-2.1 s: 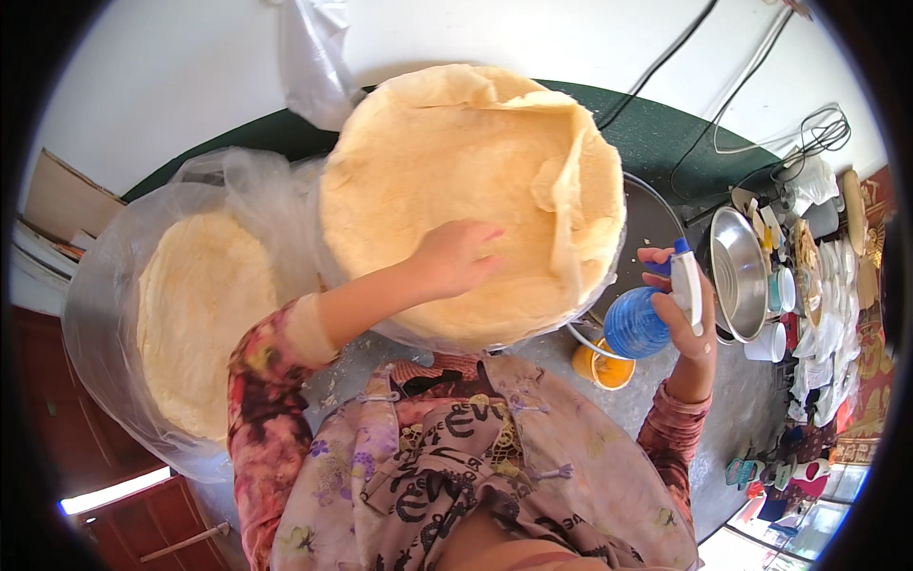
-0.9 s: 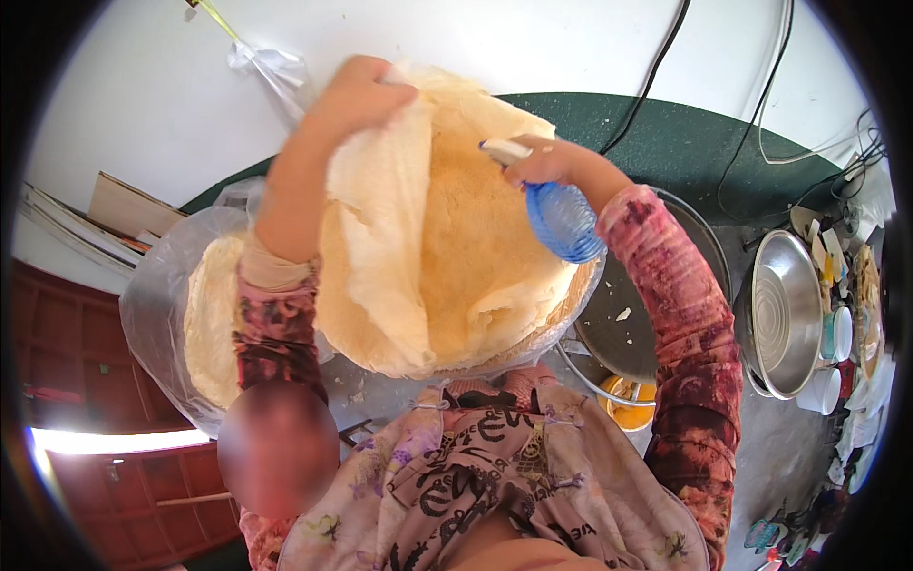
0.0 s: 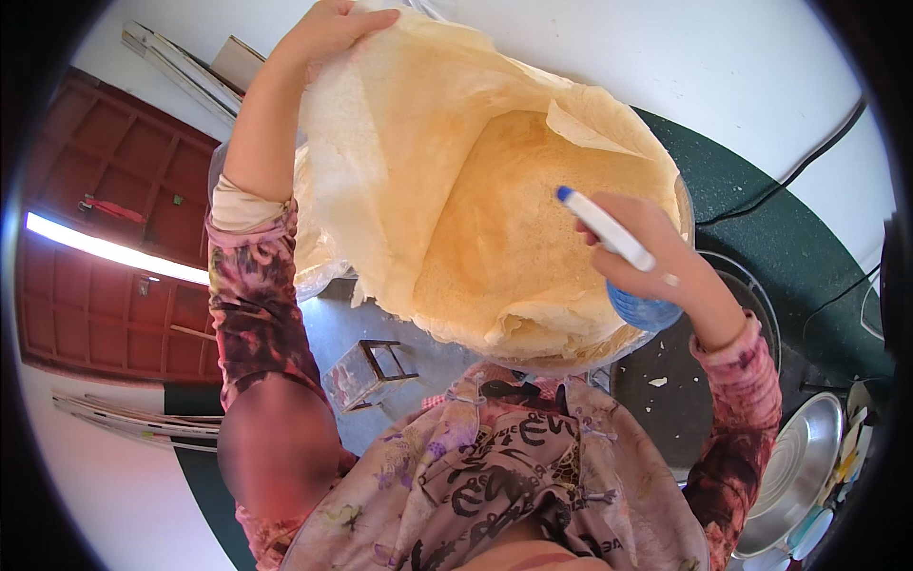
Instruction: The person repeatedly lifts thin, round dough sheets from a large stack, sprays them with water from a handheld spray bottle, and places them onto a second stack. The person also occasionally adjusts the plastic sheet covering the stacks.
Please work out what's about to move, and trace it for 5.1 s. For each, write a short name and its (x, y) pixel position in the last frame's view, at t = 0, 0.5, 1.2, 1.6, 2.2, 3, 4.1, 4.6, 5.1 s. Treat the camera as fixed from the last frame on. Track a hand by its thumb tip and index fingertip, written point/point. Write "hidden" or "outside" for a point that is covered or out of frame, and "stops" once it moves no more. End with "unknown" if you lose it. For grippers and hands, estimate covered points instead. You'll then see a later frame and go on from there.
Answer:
blue spray bottle with white trigger head: (636, 283) (679, 360) (637, 374) (615, 370) (578, 284) (583, 280) (584, 289) (553, 265) (567, 323)
bunch of thin round dough sheets: (392, 150) (518, 206) (519, 210) (505, 206) (485, 195) (471, 189) (387, 109) (390, 107) (439, 186)
left hand: (396, 18)/(380, 34) (581, 233)/(583, 206) (587, 223)/(604, 171) (502, 252)/(500, 209) (496, 226)/(488, 217) (478, 207)/(475, 186) (345, 26)/(343, 13) (342, 27)/(344, 15) (447, 208)/(459, 183)
right hand: (609, 252)/(593, 235) (680, 348)/(670, 322) (634, 361)/(623, 337) (615, 363)/(606, 340) (568, 252)/(554, 224) (569, 249)/(560, 228) (570, 258)/(559, 236) (541, 243)/(522, 216) (572, 311)/(562, 288)

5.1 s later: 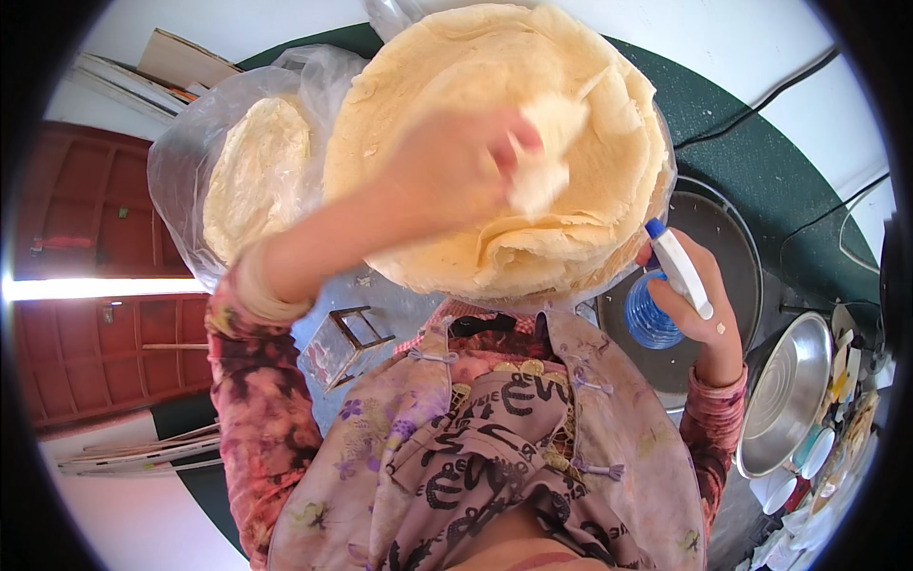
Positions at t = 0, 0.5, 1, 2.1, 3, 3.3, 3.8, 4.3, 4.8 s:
blue spray bottle with white trigger head: (656, 300) (640, 332) (621, 331) (582, 313) (616, 297) (611, 293) (616, 329) (612, 324) (601, 326)
bunch of thin round dough sheets: (485, 143) (508, 145) (512, 145) (506, 132) (401, 47) (401, 51) (509, 140) stops
left hand: (509, 171)/(520, 138) (527, 232)/(535, 185) (537, 220)/(540, 183) (494, 136)/(505, 95) outside outside (514, 207)/(528, 167) (538, 229)/(560, 179) (550, 222)/(578, 191)
right hand: (661, 286)/(647, 261) (635, 325)/(622, 296) (605, 333)/(591, 297) (561, 321)/(548, 286) (602, 290)/(587, 245) (599, 278)/(589, 255) (613, 331)/(586, 270) (607, 315)/(583, 257) (585, 321)/(568, 276)

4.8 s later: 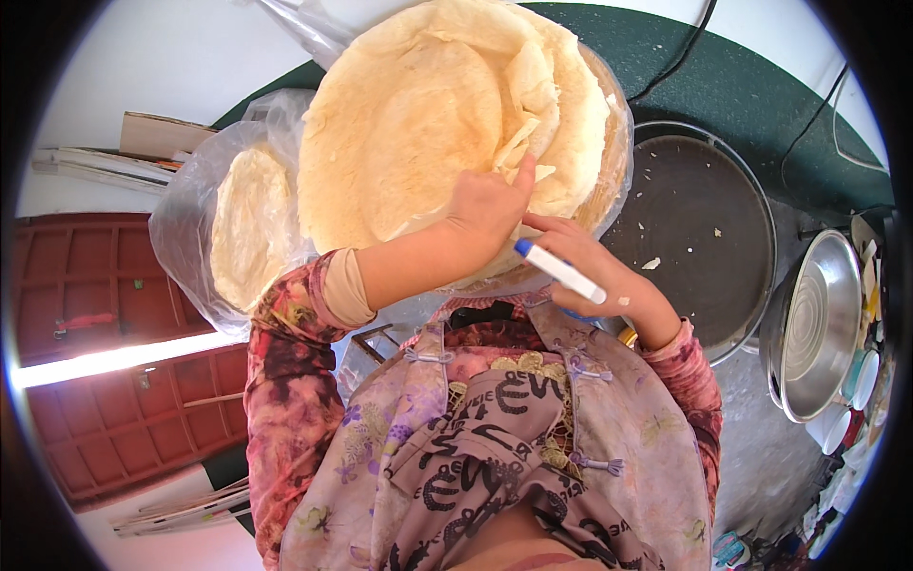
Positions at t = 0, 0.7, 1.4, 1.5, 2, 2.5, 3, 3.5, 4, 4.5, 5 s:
blue spray bottle with white trigger head: (573, 288) (538, 279) (550, 283) (550, 285) (547, 241) (594, 277) (589, 299) (580, 280) (539, 286) (543, 288) (551, 289)
bunch of thin round dough sheets: (445, 128) (448, 115) (343, 97) (328, 96) (301, 96) (306, 98) (443, 130) (446, 132) (440, 120) (369, 110) (315, 98)
left hand: (504, 197)/(524, 160) (459, 159)/(474, 102) (295, 52)/(310, 9) (273, 44)/(286, 5) (233, 34)/(242, 7) (259, 48)/(271, 9) (478, 171)/(481, 121) (503, 217)/(514, 161) (457, 155)/(475, 99) (329, 62)/(344, 14) (242, 45)/(249, 13)
right hand: (557, 287)/(523, 245) (529, 283)/(505, 246) (544, 293)/(516, 252) (545, 293)/(517, 252) (530, 242)/(508, 198) (565, 260)/(541, 227) (573, 291)/(539, 261) (566, 277)/(523, 223) (529, 293)/(509, 256) (536, 297)/(511, 257) (542, 298)/(520, 263)

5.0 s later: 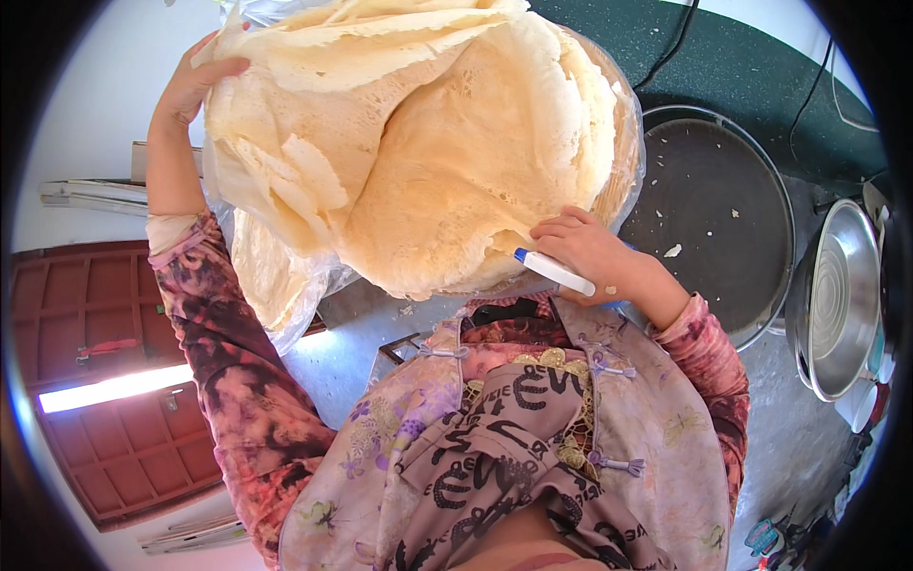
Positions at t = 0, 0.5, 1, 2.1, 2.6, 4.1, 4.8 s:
blue spray bottle with white trigger head: (573, 280) (557, 244) (627, 257) (603, 185) (645, 172) (619, 196) (659, 202)
bunch of thin round dough sheets: (321, 107) (305, 108) (328, 112) (448, 127) (438, 130) (314, 123) (425, 131)
left hand: (245, 60)/(249, 30) (223, 56)/(229, 29) (270, 60)/(280, 23) (549, 88)/(506, 34) (477, 81)/(472, 40) (263, 39)/(274, 15) (470, 40)/(460, 3)
right hand: (565, 290)/(540, 255) (538, 244)/(525, 214) (617, 231)/(584, 186) (575, 162)/(534, 139) (626, 131)/(593, 101) (576, 165)/(546, 154) (651, 161)/(615, 117)

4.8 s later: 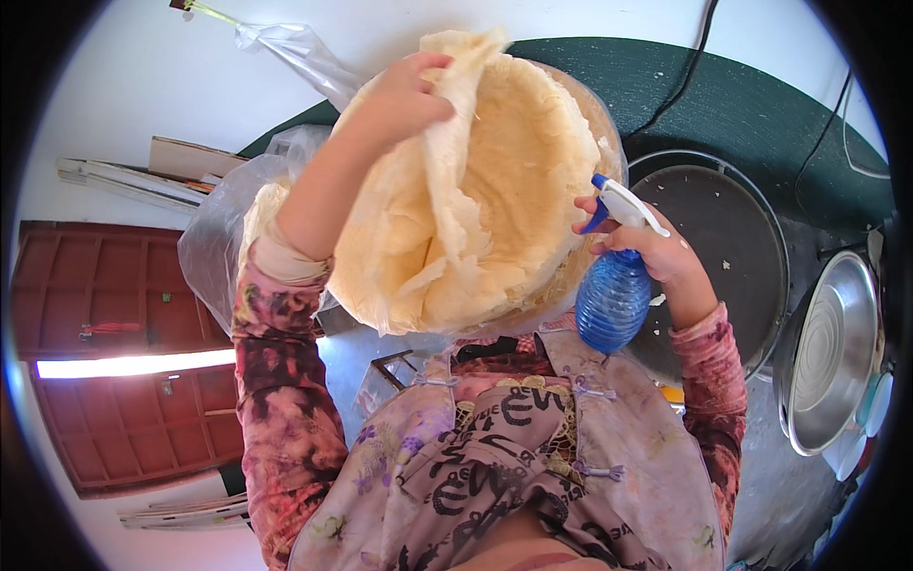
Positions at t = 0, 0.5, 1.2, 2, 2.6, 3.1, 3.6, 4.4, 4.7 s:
blue spray bottle with white trigger head: (615, 278) (600, 264) (594, 250) (606, 264) (659, 292) (678, 310) (648, 180) (306, 188) (348, 203)
bunch of thin round dough sheets: (414, 186) (445, 177) (440, 176) (364, 158) (466, 181) stops
left hand: (450, 112)/(448, 65) (542, 164)/(527, 107) (517, 157)/(506, 106) (369, 97)/(367, 57) (474, 112)/(471, 81) (539, 301)/(561, 265) (423, 236)/(405, 208) (323, 302)/(314, 290) (324, 309)/(316, 295)
right hand: (611, 241)/(585, 191) (591, 234)/(557, 182) (574, 217)/(543, 175) (586, 234)/(554, 191) (669, 277)/(638, 238) (698, 295)/(683, 255) (647, 141)/(647, 57) (292, 173)/(287, 157) (341, 190)/(346, 171)

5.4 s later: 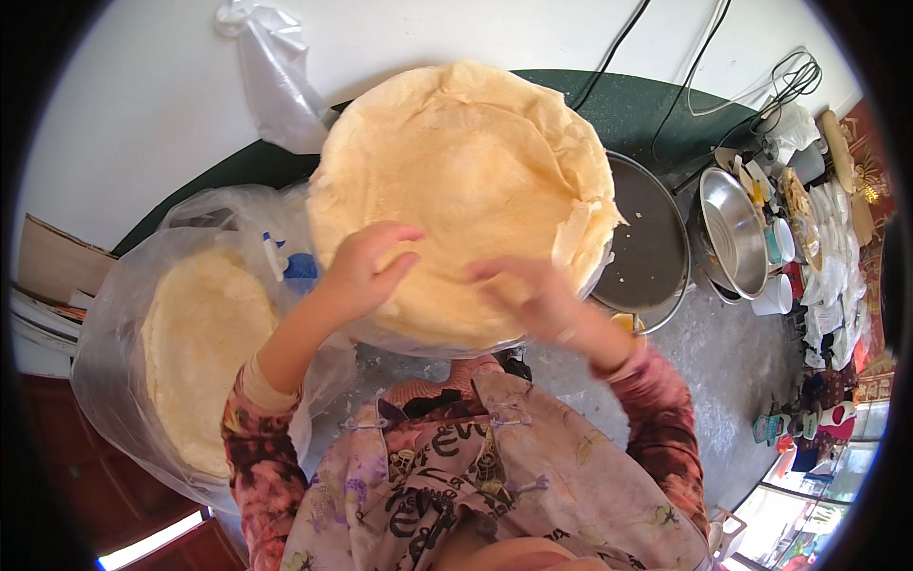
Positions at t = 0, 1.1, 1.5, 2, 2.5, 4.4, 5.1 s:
bunch of thin round dough sheets: (464, 200) (469, 193) (456, 207) (454, 217) (477, 185) stops
left hand: (410, 259)/(415, 239) (581, 307)/(593, 303) (460, 118)/(454, 107) (448, 117)/(408, 91) (548, 217)/(536, 181) (442, 325)/(446, 297) (405, 179)/(373, 141)
right hand: (487, 292)/(471, 271) (541, 112)/(537, 108) (554, 116)/(551, 108) (557, 166)/(539, 144) (603, 187)/(587, 167) (451, 269)/(436, 237) (549, 255)/(575, 220)

